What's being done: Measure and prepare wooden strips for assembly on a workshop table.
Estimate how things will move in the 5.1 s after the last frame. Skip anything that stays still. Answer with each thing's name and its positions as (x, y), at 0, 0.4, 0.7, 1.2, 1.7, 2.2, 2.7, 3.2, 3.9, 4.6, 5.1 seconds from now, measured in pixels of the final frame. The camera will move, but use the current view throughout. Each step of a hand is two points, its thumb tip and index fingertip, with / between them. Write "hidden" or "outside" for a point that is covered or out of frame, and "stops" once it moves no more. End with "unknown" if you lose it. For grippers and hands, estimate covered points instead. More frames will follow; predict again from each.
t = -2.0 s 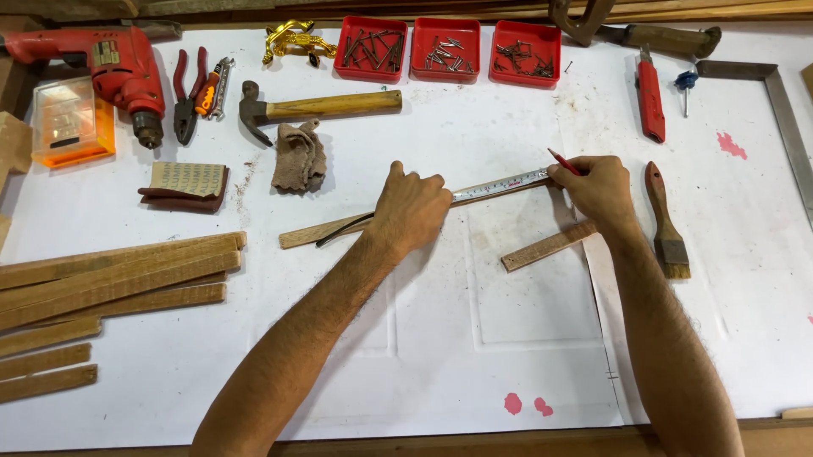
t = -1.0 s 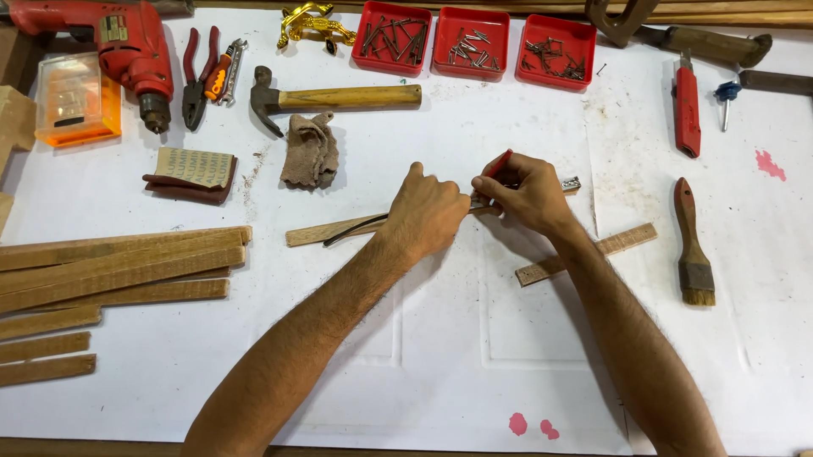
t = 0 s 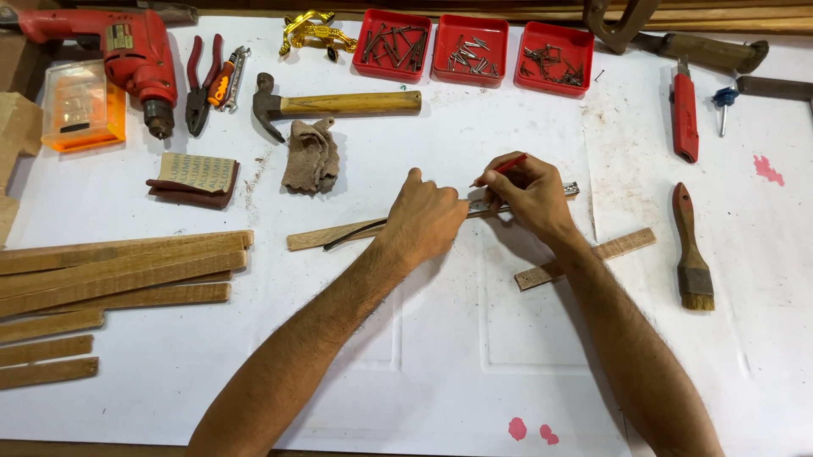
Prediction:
black and green tape measure: (474, 207) (486, 190) (496, 175) (606, 148) (635, 136) (613, 129) stops
red pencil: (503, 168) (522, 182) (542, 193) (667, 167) (699, 168) outside outside outside outside (546, 202) (489, 172)
long thin wooden strip: (432, 216) (416, 212) (416, 212) (416, 212) (416, 212) (416, 212) (416, 212) (416, 212) (416, 212) (416, 212) (412, 203)
metal try square: (785, 89) (785, 89) (785, 89) (785, 89) (785, 89) (785, 89) (785, 89) outside (739, 136) (474, 267) (443, 268)
left hand: (446, 221)/(441, 225) (450, 202)/(460, 172) (513, 200)/(521, 159) (603, 183)/(624, 118) (640, 160)/(665, 132) outside outside outside (642, 104)/(652, 43) (446, 201)/(432, 178) (412, 206)/(404, 187)
right hand: (486, 174)/(484, 175) (493, 180)/(494, 175) (518, 176)/(497, 176) (623, 167)/(643, 153) (659, 161)/(694, 137) outside outside outside (749, 200)/(757, 185) (515, 237)/(514, 225) (464, 207)/(467, 191)

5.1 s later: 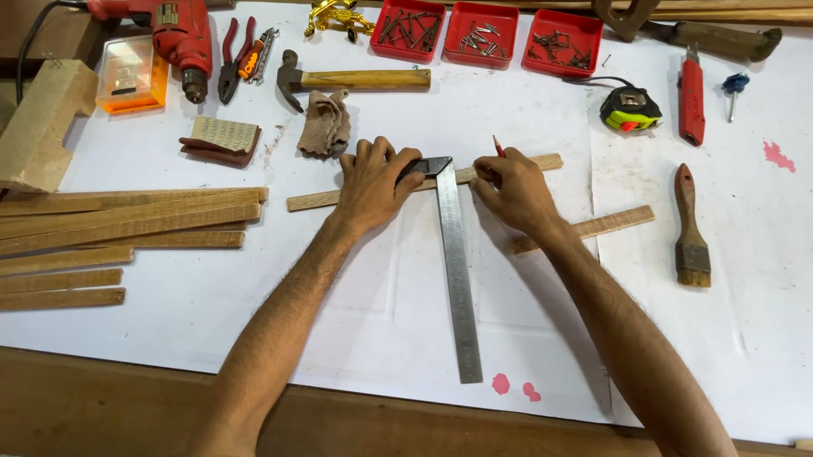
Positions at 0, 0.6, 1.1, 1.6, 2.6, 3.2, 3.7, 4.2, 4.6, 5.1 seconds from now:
red pencil: (499, 150) (502, 154) (502, 155) (504, 157) (495, 165) (489, 170) (488, 171) (489, 173) (488, 176) (486, 181)
left hand: (424, 180)/(418, 164) (424, 178)/(420, 162) (438, 192)/(423, 163) (436, 194)/(421, 169) (440, 194)/(442, 177) stops
right hand: (474, 183)/(478, 169) (473, 185)/(478, 167) (474, 184)/(479, 167) (478, 188)/(489, 145) (481, 157)/(478, 158) (470, 167)/(472, 168) (468, 169)/(470, 170) (469, 170)/(471, 171) (469, 174)/(472, 175) (464, 175)/(468, 174)

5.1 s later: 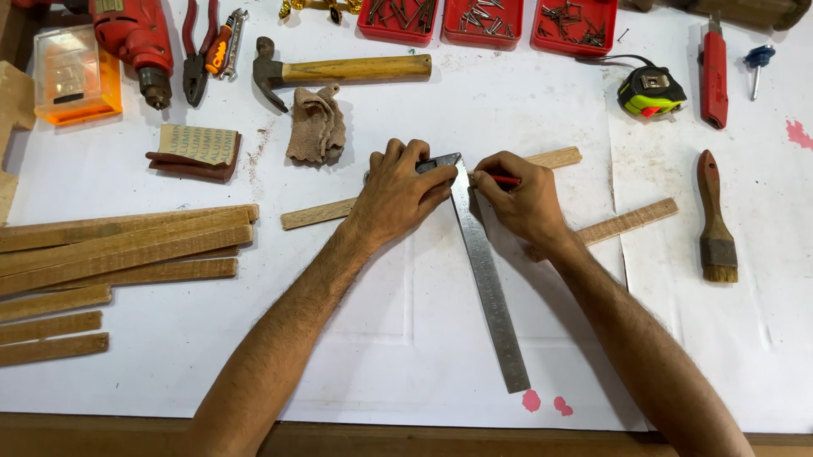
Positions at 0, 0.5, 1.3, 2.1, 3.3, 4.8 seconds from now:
red pencil: (503, 180) (499, 167) (514, 177) (571, 167) (541, 145) (538, 135)
metal try square: (476, 246) (479, 247) (481, 248) (527, 217) (485, 233) (488, 235)
left hand: (450, 194)/(452, 178) (451, 195)/(453, 178) (452, 194)/(454, 170) (434, 196)/(423, 185) (458, 178)/(466, 152) (455, 182)/(473, 155)
right hand: (478, 176)/(482, 172) (479, 168)/(481, 166) (469, 222)/(486, 223) (522, 183)/(522, 165) (491, 186)/(497, 163) (502, 166)/(502, 152)

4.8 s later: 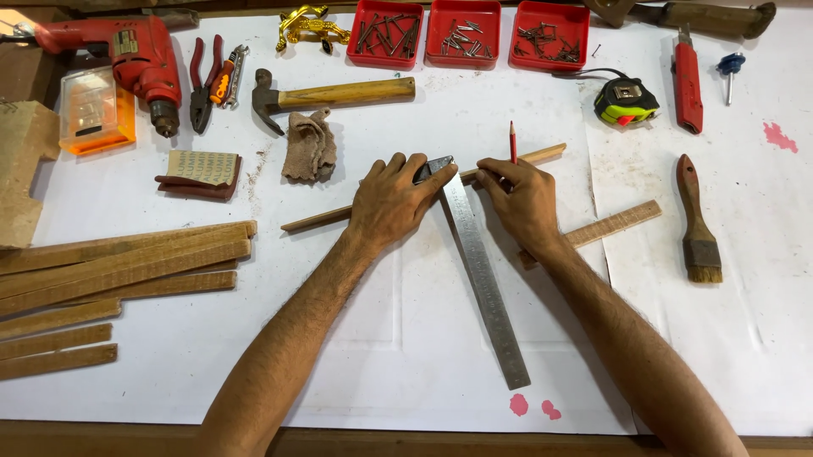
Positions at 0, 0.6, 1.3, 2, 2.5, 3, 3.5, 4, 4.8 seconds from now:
red pencil: (513, 147) (486, 167) (484, 180) (497, 174) (588, 141) outside outside outside (585, 207)
metal try square: (471, 244) (472, 244) (473, 244) (481, 244) (545, 219) (790, 273) outside outside outside
left hand: (438, 194)/(454, 168) (440, 195)/(455, 167) (439, 195)/(453, 168) (445, 195)/(456, 166) (478, 194)/(497, 154) (694, 239)/(713, 218) (795, 249)/(803, 231) (811, 248)/(808, 231) (480, 198)/(486, 170)
right hand: (481, 177)/(481, 165) (483, 164)/(479, 160) (477, 171)/(471, 176) (456, 223)/(473, 197) (525, 195)/(553, 155) outside outside outside (576, 246)/(572, 224)

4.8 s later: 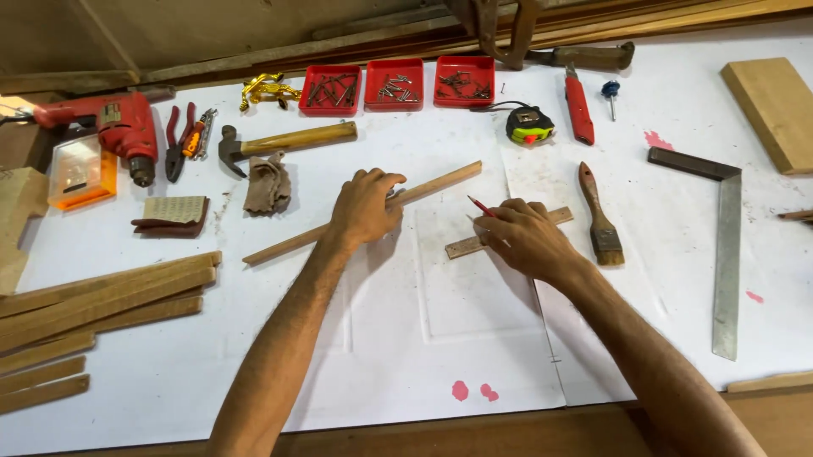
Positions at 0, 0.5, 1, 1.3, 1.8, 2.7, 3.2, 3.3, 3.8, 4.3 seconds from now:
red pencil: (484, 208) (457, 172) (423, 179) (423, 179) (422, 181) (423, 182) (423, 183) (422, 184) (420, 183) (425, 178)
long thin wooden strip: (366, 212) (353, 209) stops
short wooden strip: (509, 232) (467, 224) (429, 226) (429, 225) (428, 227) (424, 226) stops
left hand: (400, 208)/(403, 185) (379, 195)/(377, 186) (377, 193)/(374, 181) (378, 193)/(374, 180) (379, 180)/(380, 182) (384, 180)/(381, 184) (384, 180)/(383, 181) (383, 181)/(383, 181) (383, 188)/(386, 181) (386, 182)/(386, 183)
right hand: (481, 242)/(476, 224) (436, 204)/(443, 203) (401, 199)/(405, 195) (402, 201)/(407, 196) (402, 202)/(405, 198) (404, 201)/(407, 196) (397, 210)/(407, 198) stops

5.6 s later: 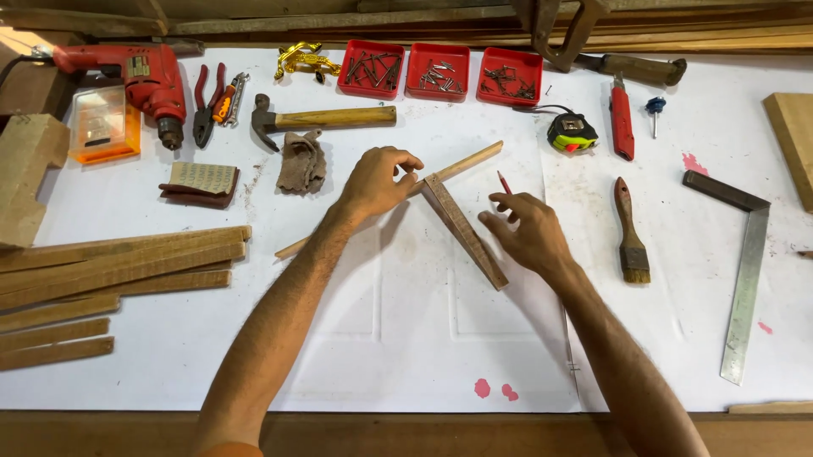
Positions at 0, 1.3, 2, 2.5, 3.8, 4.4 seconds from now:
red pencil: (506, 187) (474, 200) (516, 192) stops
left hand: (416, 179)/(420, 171) (432, 180)/(426, 181) (438, 175)/(438, 172) (494, 129)/(493, 128) (497, 103)/(489, 103) (539, 86)/(535, 85)
right hand: (485, 217)/(492, 202) (461, 231)/(465, 214) (500, 205)/(507, 191) (528, 131)/(527, 125) (507, 111)/(504, 102) (542, 90)/(541, 89)

